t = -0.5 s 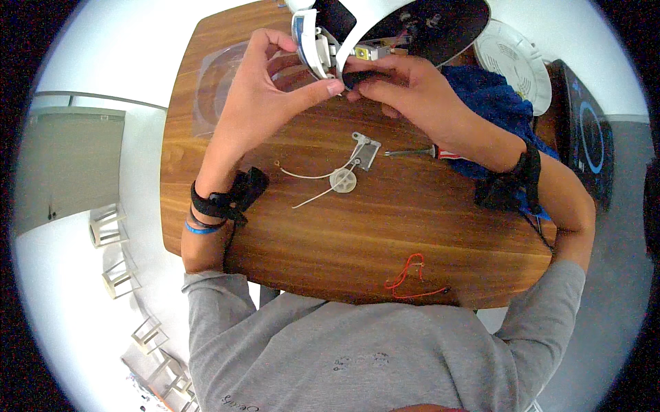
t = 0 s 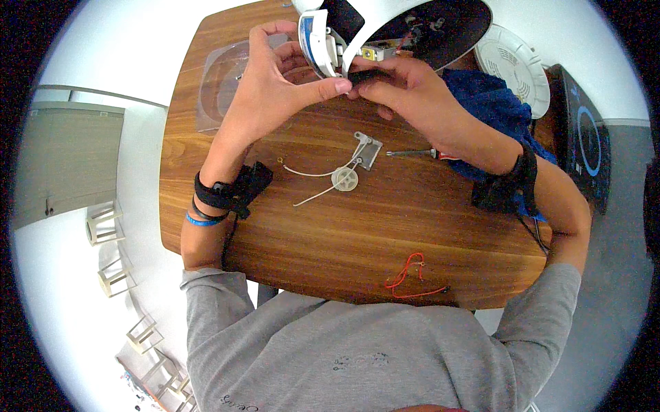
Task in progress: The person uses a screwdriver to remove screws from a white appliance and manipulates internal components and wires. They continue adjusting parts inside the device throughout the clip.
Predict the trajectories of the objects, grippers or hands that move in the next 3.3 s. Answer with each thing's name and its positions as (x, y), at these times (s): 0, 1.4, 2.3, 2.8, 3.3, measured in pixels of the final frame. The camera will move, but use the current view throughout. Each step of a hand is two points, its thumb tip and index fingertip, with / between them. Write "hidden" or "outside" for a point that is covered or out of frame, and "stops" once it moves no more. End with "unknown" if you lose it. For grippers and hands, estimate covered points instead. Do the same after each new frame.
left hand: (344, 86)/(301, 32) (328, 76)/(315, 42) (321, 74)/(313, 40) stops
right hand: (356, 89)/(346, 74) (368, 92)/(352, 79) (366, 90)/(353, 87) (354, 76)/(353, 75) (360, 81)/(356, 72)

